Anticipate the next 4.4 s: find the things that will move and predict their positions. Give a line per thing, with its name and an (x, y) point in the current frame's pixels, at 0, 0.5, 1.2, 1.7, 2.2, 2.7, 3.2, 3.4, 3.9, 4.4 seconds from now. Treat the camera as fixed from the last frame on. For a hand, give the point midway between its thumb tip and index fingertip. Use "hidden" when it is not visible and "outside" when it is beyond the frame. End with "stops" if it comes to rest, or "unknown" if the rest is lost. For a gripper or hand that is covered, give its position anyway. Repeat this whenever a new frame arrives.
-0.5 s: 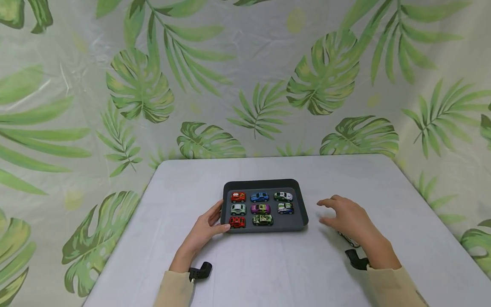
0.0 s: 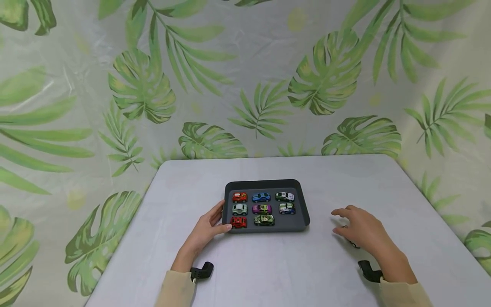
pink and white toy car: (353, 241) (353, 241) (350, 232) (350, 232) (349, 231) (346, 226) (339, 219) (336, 216) (321, 207) (302, 205)
right hand: (335, 222) (341, 227) (346, 233) (346, 232) (345, 231) (343, 226) (337, 219) (334, 216) (320, 208) (302, 205)

